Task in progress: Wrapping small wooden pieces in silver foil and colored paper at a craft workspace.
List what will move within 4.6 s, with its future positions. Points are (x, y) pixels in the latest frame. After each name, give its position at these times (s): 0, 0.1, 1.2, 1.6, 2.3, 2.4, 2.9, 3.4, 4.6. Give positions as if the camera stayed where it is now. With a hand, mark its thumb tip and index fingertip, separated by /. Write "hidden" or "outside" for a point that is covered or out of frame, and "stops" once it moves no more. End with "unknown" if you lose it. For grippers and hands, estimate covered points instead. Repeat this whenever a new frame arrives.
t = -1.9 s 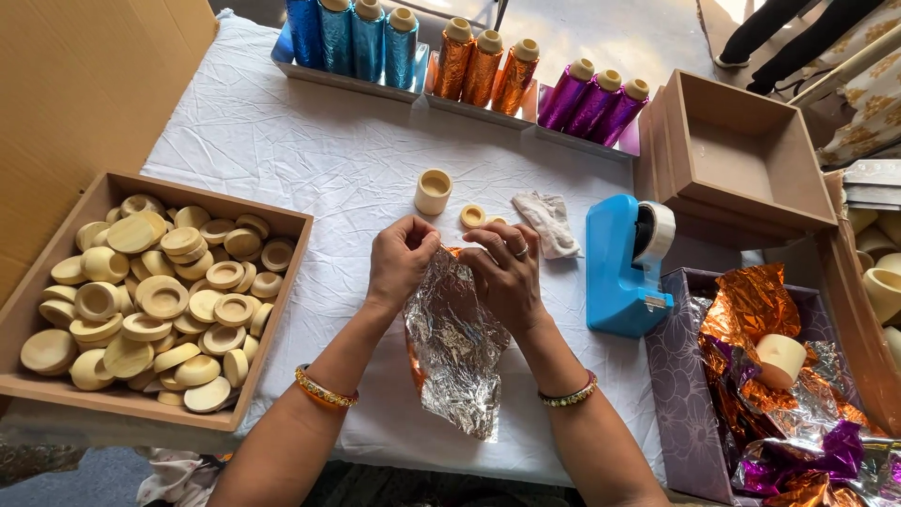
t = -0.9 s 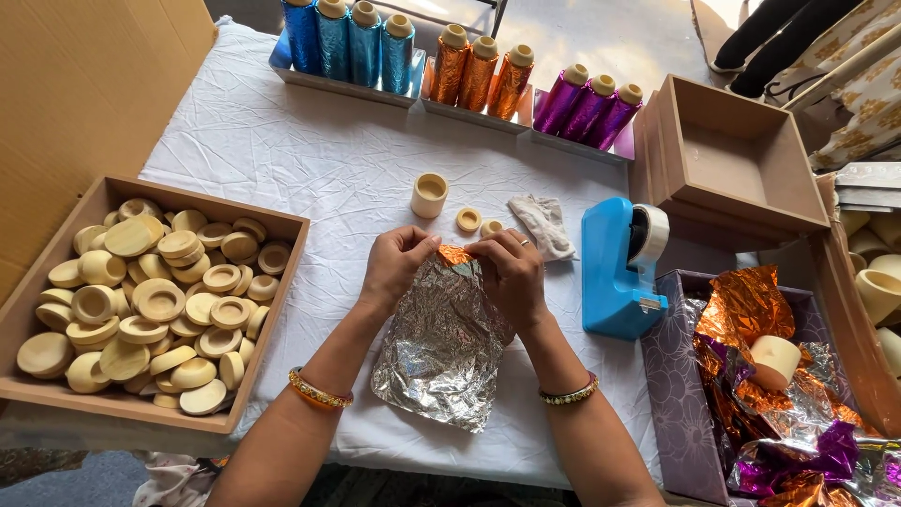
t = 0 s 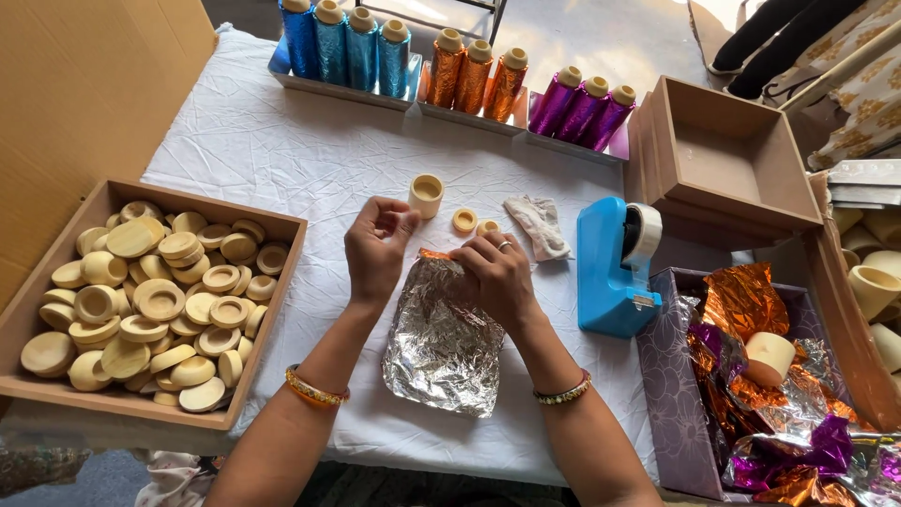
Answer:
orange and silver foil sheet: (443, 338) (448, 344) (450, 346) (449, 338) (461, 336) (465, 332) (468, 347) (458, 350) (458, 353)
left hand: (417, 214)/(410, 219) (465, 238)/(452, 232) (464, 280)/(458, 271) (422, 270)/(430, 243) (427, 260)/(428, 264) (428, 259)/(429, 263) (443, 267)/(439, 271) (433, 262)/(431, 269) (482, 278)/(487, 258)
right hand: (459, 260)/(456, 259) (457, 264)/(458, 262) (459, 273)/(461, 261) (473, 257)/(468, 254) (490, 247)/(480, 240) (495, 252)/(478, 235) (454, 265)/(455, 262) (450, 272)/(447, 269) (454, 281)/(455, 269)

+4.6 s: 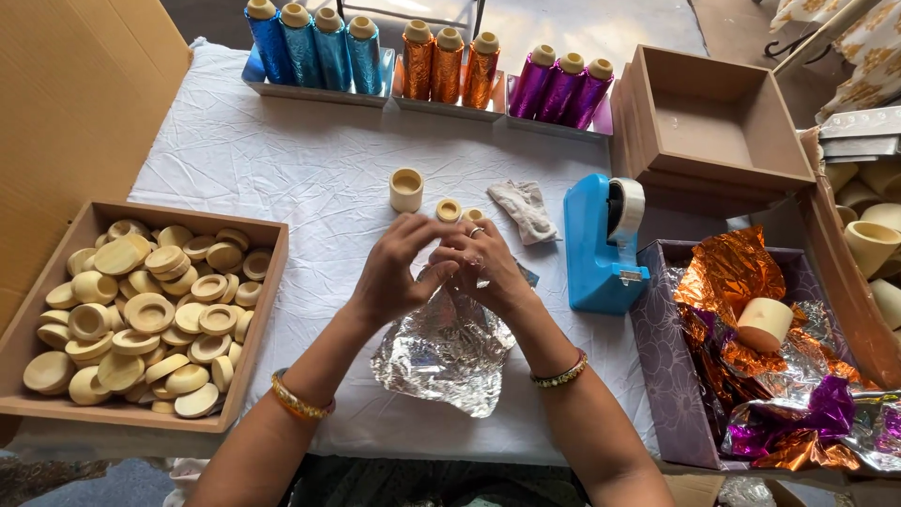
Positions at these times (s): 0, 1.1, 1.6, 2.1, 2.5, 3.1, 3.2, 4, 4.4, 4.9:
orange and silver foil sheet: (446, 342) (446, 307) (446, 305) (440, 292) (439, 280) (438, 275) (438, 275) (435, 267) (436, 261) (441, 262)
hollow wooden cylinder: (405, 190) (405, 190) (405, 190) (422, 165) (455, 311) (468, 315) (471, 317) (479, 306) (480, 302) (471, 298)
left hand: (459, 267)/(461, 246) (438, 364)/(463, 272) (439, 371)/(448, 276) (437, 359)/(440, 268) (436, 354)/(438, 260) (452, 356)/(469, 276) (465, 400)/(483, 298) (461, 315)/(461, 311) (464, 304)/(459, 298) (466, 335)/(480, 317)
right hand: (438, 272)/(438, 260) (451, 328)/(444, 291) (462, 209)/(461, 192) (409, 186)/(424, 147) (459, 337)/(445, 289) (470, 342)/(468, 297) (469, 341)/(468, 295) (483, 313)/(475, 292) (475, 315)/(476, 293) (478, 306)/(477, 295)

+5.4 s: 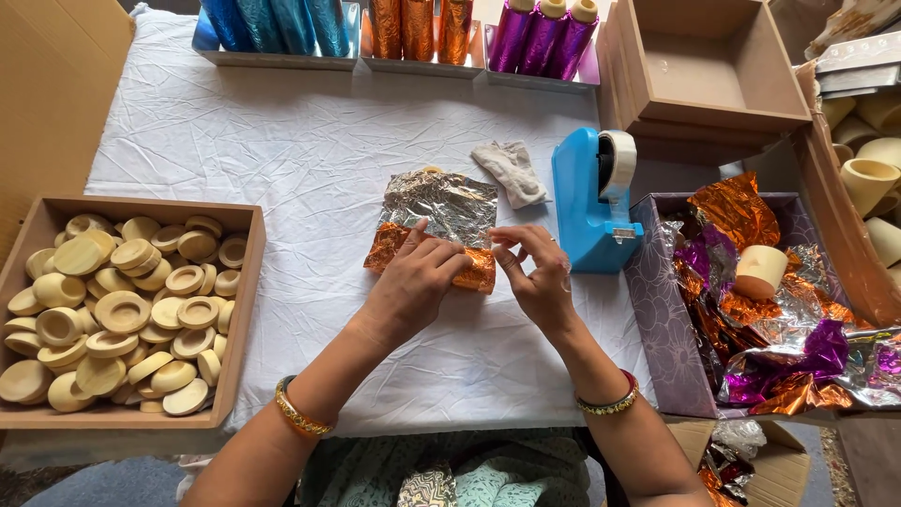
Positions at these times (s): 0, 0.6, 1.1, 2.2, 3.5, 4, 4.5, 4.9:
left hand: (449, 271)/(468, 255) (450, 279)/(467, 256) (460, 290)/(463, 264) (459, 290)/(467, 234) (460, 283)/(445, 272) (460, 267)/(451, 262) (464, 258)/(456, 240) (469, 289)/(469, 256)
right hand: (490, 250)/(489, 236) (491, 255)/(485, 247) (496, 253)/(487, 234) (499, 275)/(473, 230) (483, 294)/(472, 233) (488, 293)/(473, 237) (475, 289)/(470, 267) (474, 292)/(470, 255)

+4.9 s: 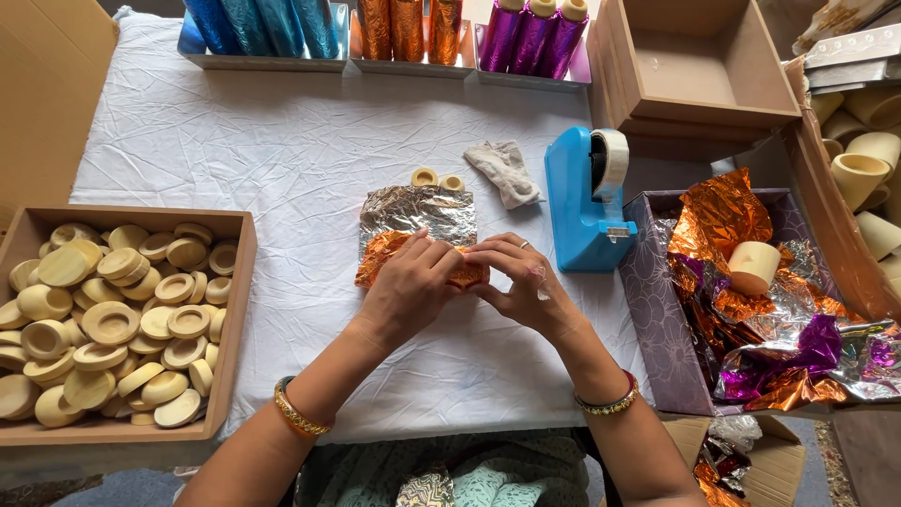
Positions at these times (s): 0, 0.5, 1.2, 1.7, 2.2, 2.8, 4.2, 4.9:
orange and silver foil sheet: (418, 235) (421, 235) (425, 239) (429, 245) (436, 248) (428, 238) stops
left hand: (463, 291)/(462, 258) (463, 268)/(451, 248) (454, 235)/(444, 222) (450, 223)/(439, 206) (460, 227)/(454, 226) (465, 247)/(464, 238) (456, 255)/(458, 232) (451, 245)/(456, 214)
right hand: (468, 294)/(464, 257) (467, 278)/(470, 240) (461, 267)/(464, 236) (463, 267)/(464, 234) (462, 267)/(483, 221) (465, 277)/(468, 236) (467, 256)/(467, 228) (462, 243)/(478, 208)

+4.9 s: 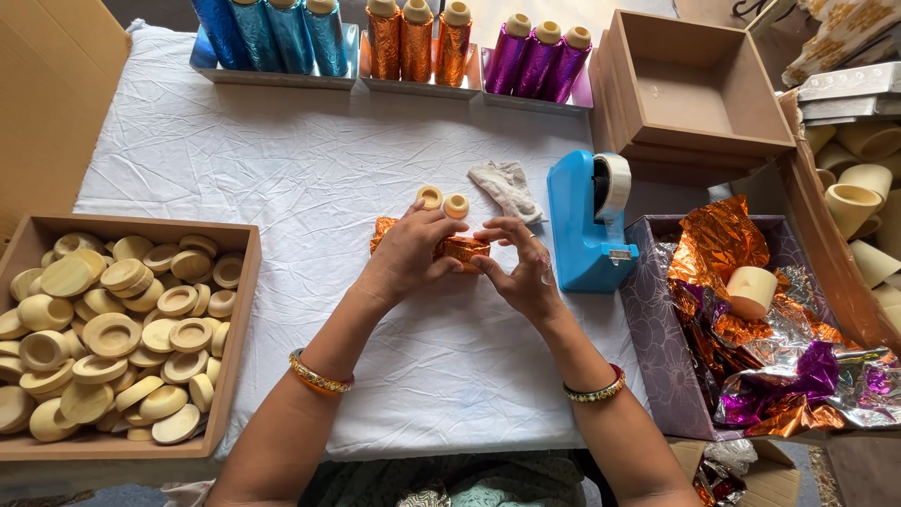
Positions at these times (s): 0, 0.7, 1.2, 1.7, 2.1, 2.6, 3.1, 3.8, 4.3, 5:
orange and silver foil sheet: (438, 249) (432, 253) (431, 249) (431, 252) (432, 253) (431, 251) (443, 249) (467, 249) stops
left hand: (458, 261)/(464, 231) (463, 261)/(457, 240) (471, 243)/(465, 241) (472, 246)/(466, 243) (464, 267)/(471, 249) (455, 257)/(464, 248) (448, 261)/(443, 240) (451, 241)/(439, 235) (446, 241)/(462, 236) (456, 248)/(450, 232)
right hand: (469, 260)/(486, 225) (471, 260)/(466, 234) (475, 259)/(471, 240) (479, 252)/(476, 241) (478, 253)/(475, 245) (469, 268)/(472, 246) (465, 270)/(475, 236) stops

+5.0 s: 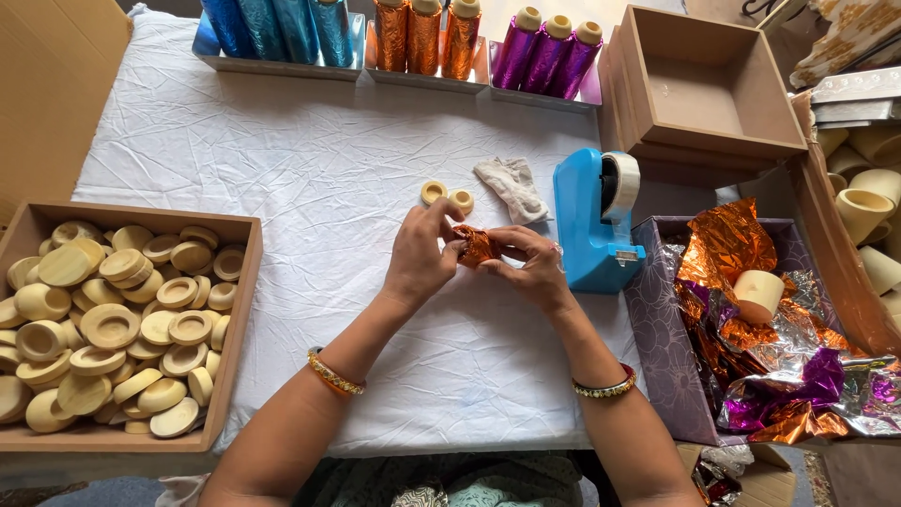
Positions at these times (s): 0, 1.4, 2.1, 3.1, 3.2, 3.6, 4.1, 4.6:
wooden ring cap: (434, 192) (434, 192) (434, 192) (438, 169) (456, 170) (471, 237) stops
left hand: (464, 244)/(459, 227) (473, 232)/(477, 223) (483, 255)/(481, 202) (488, 264)/(473, 218) (485, 264)/(469, 217) (486, 263)/(472, 208) stops
right hand: (480, 266)/(483, 233) (478, 268)/(479, 230) (494, 265)/(466, 240) (443, 183)/(434, 168) (466, 184)/(456, 169) (491, 246)/(473, 230) (500, 260)/(473, 233) (473, 247)/(474, 214)

